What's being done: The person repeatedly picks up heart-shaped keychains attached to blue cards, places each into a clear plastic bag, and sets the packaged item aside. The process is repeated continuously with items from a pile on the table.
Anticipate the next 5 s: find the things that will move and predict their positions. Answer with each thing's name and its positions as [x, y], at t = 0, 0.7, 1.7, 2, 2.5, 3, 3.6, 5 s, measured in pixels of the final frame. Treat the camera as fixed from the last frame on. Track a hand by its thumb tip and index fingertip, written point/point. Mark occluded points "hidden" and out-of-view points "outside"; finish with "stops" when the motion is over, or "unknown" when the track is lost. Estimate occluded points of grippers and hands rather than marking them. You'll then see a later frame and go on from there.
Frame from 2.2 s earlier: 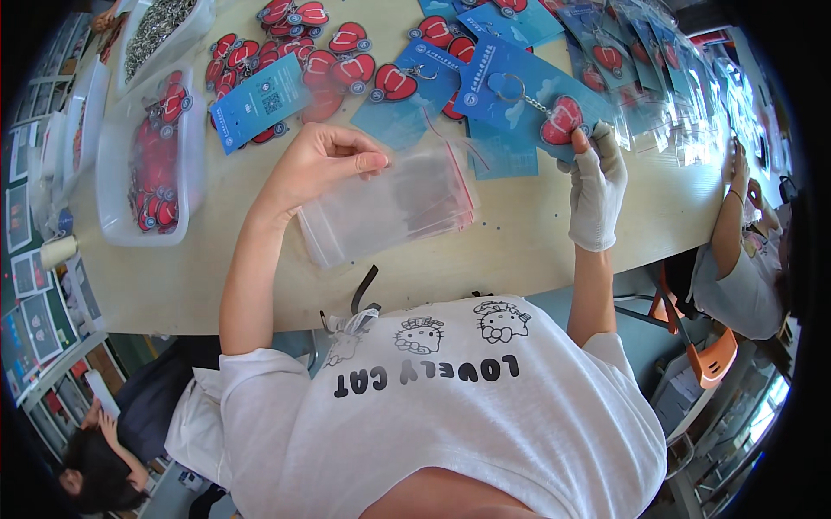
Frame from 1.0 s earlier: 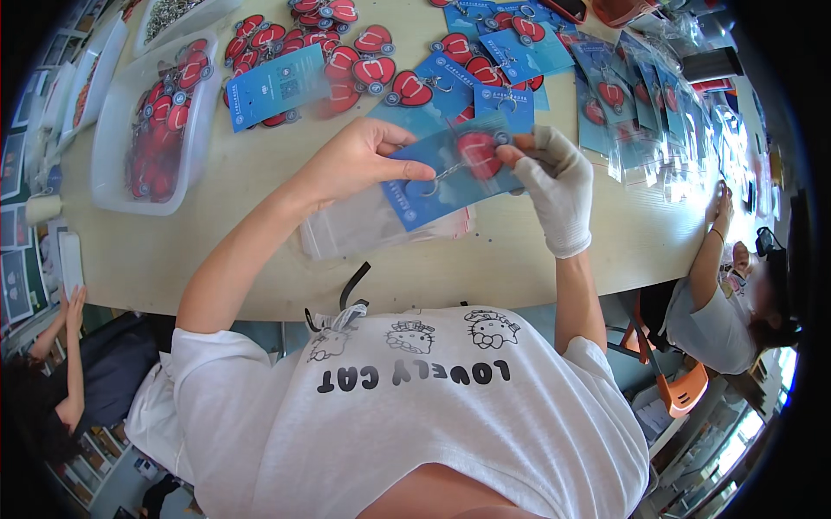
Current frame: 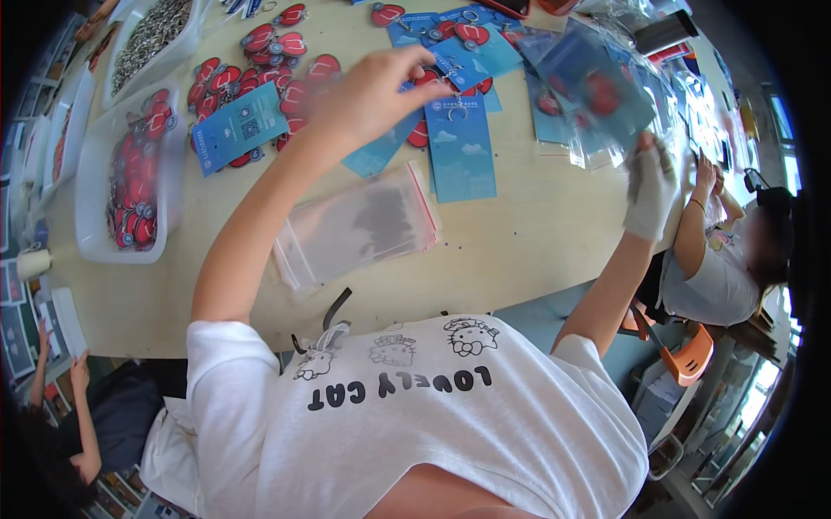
blue card with red heart keychain: hidden [426, 175] [407, 118] [485, 92] [478, 132] [477, 145] [458, 142] [466, 166]
clear plastic bag: hidden hidden hidden [355, 222] [360, 227] [341, 228] [343, 226] [344, 237]
left hand: [444, 100]/[431, 65] [453, 126]/[465, 93] [365, 73]/[364, 43] [376, 202]/[352, 159] [362, 205]/[353, 194] [354, 191]/[349, 181] [345, 206]/[341, 202] [360, 208]/[351, 210]
right hand: [647, 146]/[639, 133] [511, 102]/[454, 118] [457, 156]/[452, 141] [524, 132]/[514, 126] [524, 155]/[523, 139] [521, 156]/[519, 137] [513, 138]/[504, 115] [528, 157]/[509, 127]

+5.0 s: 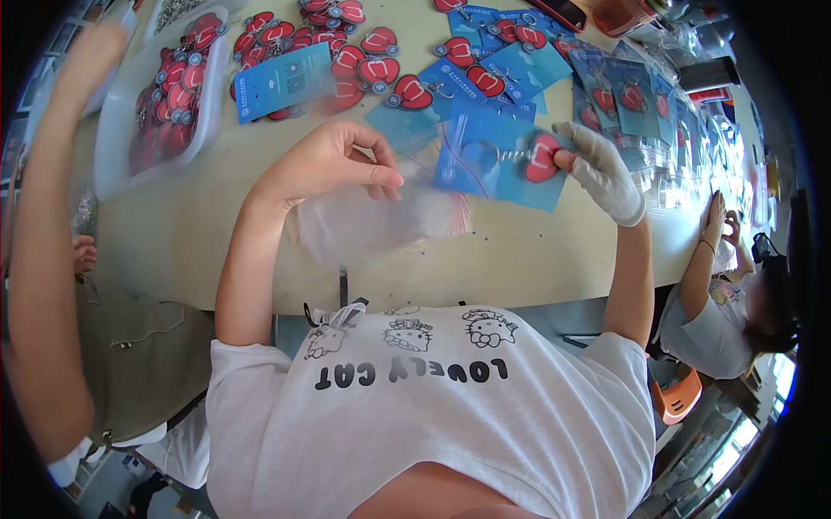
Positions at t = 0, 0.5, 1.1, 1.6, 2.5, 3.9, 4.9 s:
blue card with red heart keychain: [504, 158] [520, 146] [473, 183] [435, 183] [658, 105] stops
blue card with red heart keychain: [418, 108] [418, 108] [418, 108] [418, 108] [434, 112] [510, 47] [491, 115]
clear plastic bag: [383, 201] [380, 203] [411, 197] [435, 183] [659, 115] stops
left hand: [397, 179]/[387, 180] [407, 169]/[398, 170] [436, 188]/[425, 175] [446, 182]/[427, 172] [445, 112]/[442, 49] outside [396, 202]/[389, 201]
right hand: [563, 161]/[549, 130] [584, 148]/[569, 121] [533, 168]/[514, 140] [505, 177]/[503, 170] [632, 152]/[649, 146] [520, 86]/[539, 73] [539, 123]/[526, 113]

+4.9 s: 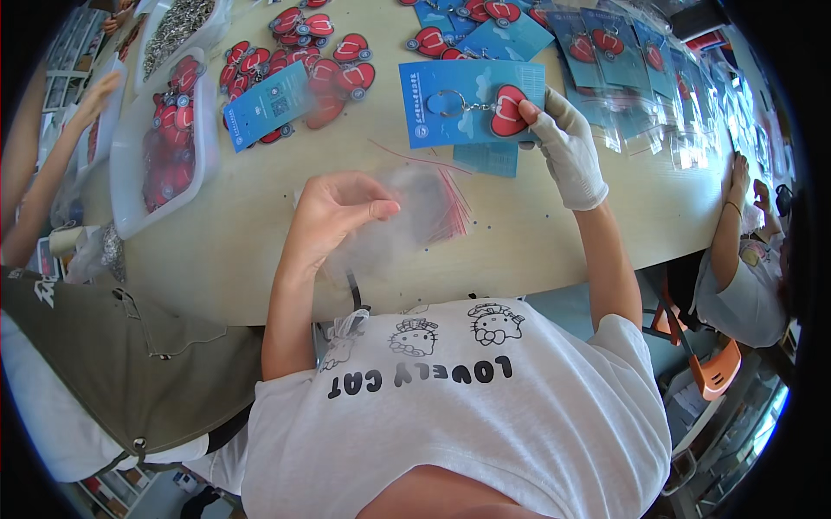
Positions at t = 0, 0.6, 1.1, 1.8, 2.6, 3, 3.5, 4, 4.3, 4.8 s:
blue card with red heart keychain: [473, 103] [483, 136] [450, 157] [440, 198] [614, 48] stops
blue card with red heart keychain: [506, 40] [506, 40] [506, 40] [506, 40] [520, 20] outside [478, 83] [452, 106] [519, 89] [502, 125]
clear plastic bag: [390, 210] [393, 207] [450, 157] [445, 197] [617, 59] stops
left hand: [394, 207]/[387, 206] [427, 176]/[423, 175] [462, 159]/[453, 154] [513, 178]/[534, 120] [505, 25]/[499, 17] outside [473, 62]/[483, 45] [456, 82]/[471, 59] [393, 172]/[370, 149] [406, 191]/[390, 183]
right hand: [527, 101]/[515, 93] [521, 116]/[510, 105] [521, 142]/[509, 127] [537, 191]/[525, 159] [585, 113]/[606, 88] [484, 77]/[485, 64] [537, 118]/[539, 118] [501, 118]/[500, 106] [556, 114]/[546, 101] [537, 141]/[533, 129]

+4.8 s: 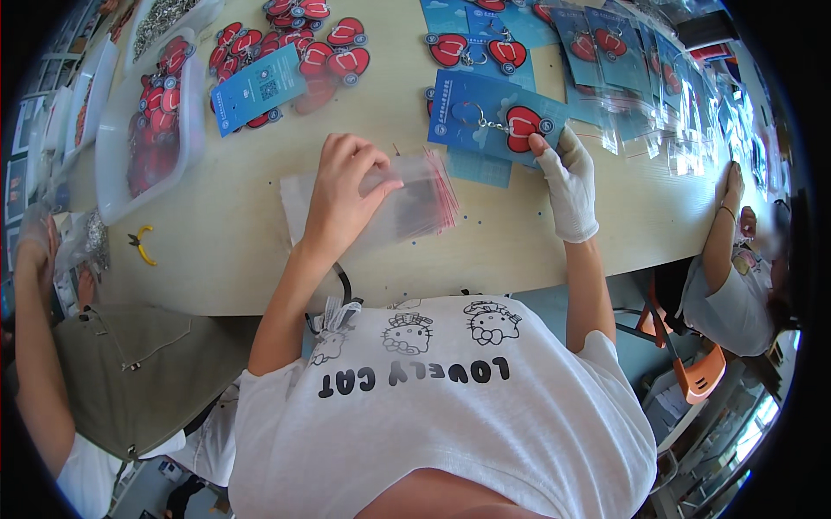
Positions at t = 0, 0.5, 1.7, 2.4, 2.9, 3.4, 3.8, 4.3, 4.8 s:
blue card with red heart keychain: [497, 118] [506, 98] [458, 143] [449, 158] [414, 173] [435, 148] [674, 78] [677, 108] [677, 108]
blue card with red heart keychain: [479, 153] [479, 153] [479, 153] [479, 153] [479, 153] [479, 153] [479, 153] [488, 121] [509, 79]
clear plastic bag: [374, 200] [366, 208] [386, 198] [447, 160] [420, 172] [443, 148] [674, 88] [679, 116] [679, 116]
left hand: [394, 180]/[378, 171] [364, 167]/[365, 159] [406, 158]/[404, 155] [446, 148]/[440, 144] [458, 148]/[449, 140] [484, 134]/[467, 114] [466, 38]/[450, 14] [487, 89]/[486, 66] [534, 41]/[516, 20]
right hand: [533, 136]/[528, 124] [547, 121]/[538, 106] [526, 136]/[514, 121] [502, 149]/[488, 136] [501, 168]/[491, 158] [521, 154]/[513, 136] [682, 136]/[693, 138] [475, 161]/[533, 111] [487, 137]/[542, 94]

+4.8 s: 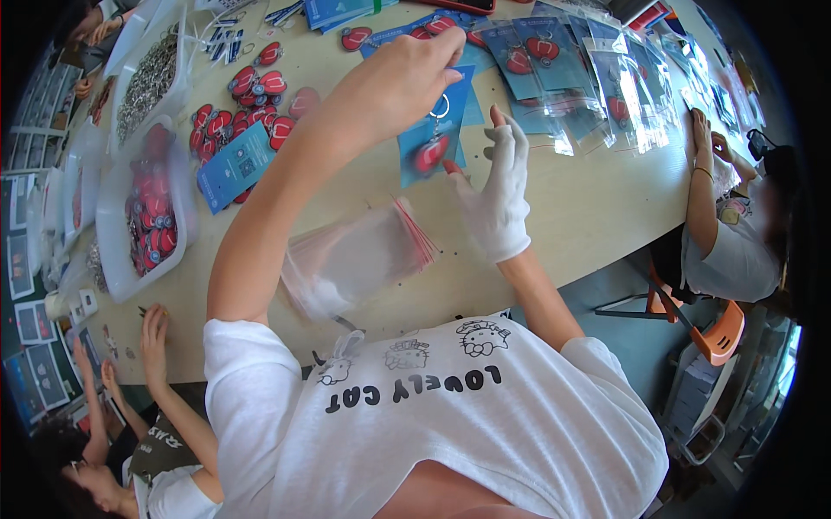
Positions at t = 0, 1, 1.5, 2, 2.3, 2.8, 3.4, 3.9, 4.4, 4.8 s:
blue card with red heart keychain: [432, 127] [419, 100] [385, 106] [432, 124] [436, 136] [425, 144] [409, 152] [410, 186] [370, 218] [358, 236]
clear plastic bag: hidden hidden hidden [357, 252] [357, 252] [352, 252] [345, 252] [348, 249] [388, 212] [376, 226]
left hand: [461, 76]/[442, 60] [394, 31]/[370, 36] [367, 38]/[351, 44] [383, 258]/[357, 227] [379, 259]/[357, 221] [375, 250]/[353, 214] [349, 216]/[342, 208] [367, 206]/[360, 198] [381, 213]/[373, 196] [403, 206]/[398, 178]
right hand: [445, 173]/[483, 121] [446, 135]/[458, 108] [444, 130]/[457, 114] [493, 145]/[490, 126] [493, 159]/[494, 131] [487, 161]/[489, 134] [478, 156]/[470, 136] [487, 166]/[469, 137] [444, 187]/[432, 167] [446, 204]/[440, 202]

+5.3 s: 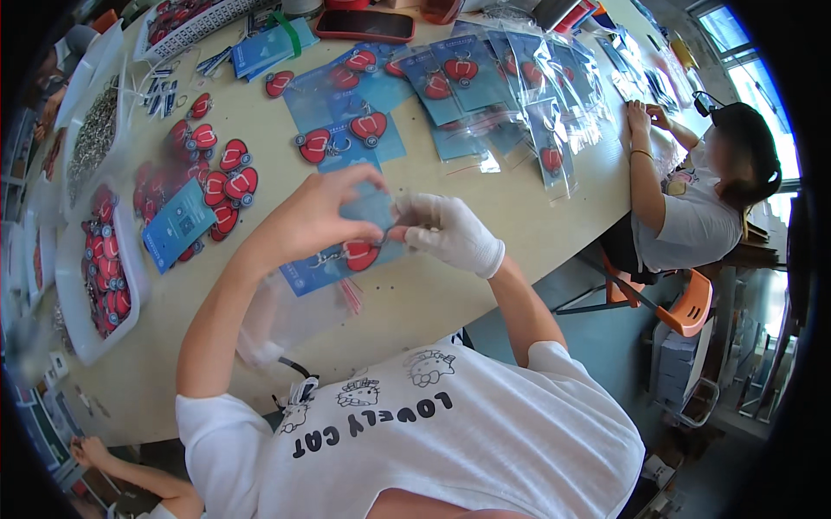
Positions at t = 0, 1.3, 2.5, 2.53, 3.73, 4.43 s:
blue card with red heart keychain: [348, 148] [347, 170] [298, 158] [295, 156] [351, 159] [346, 171]
left hand: [370, 235]/[372, 191] [343, 133]/[337, 114] [258, 133]/[266, 134] [257, 135]/[265, 136] [305, 291]/[286, 268] [272, 270]/[272, 267]
right hand: [410, 228]/[396, 210] [354, 208]/[384, 145] [359, 191]/[352, 182] [356, 195]/[349, 184] [389, 171]/[384, 164] [387, 180]/[380, 169]

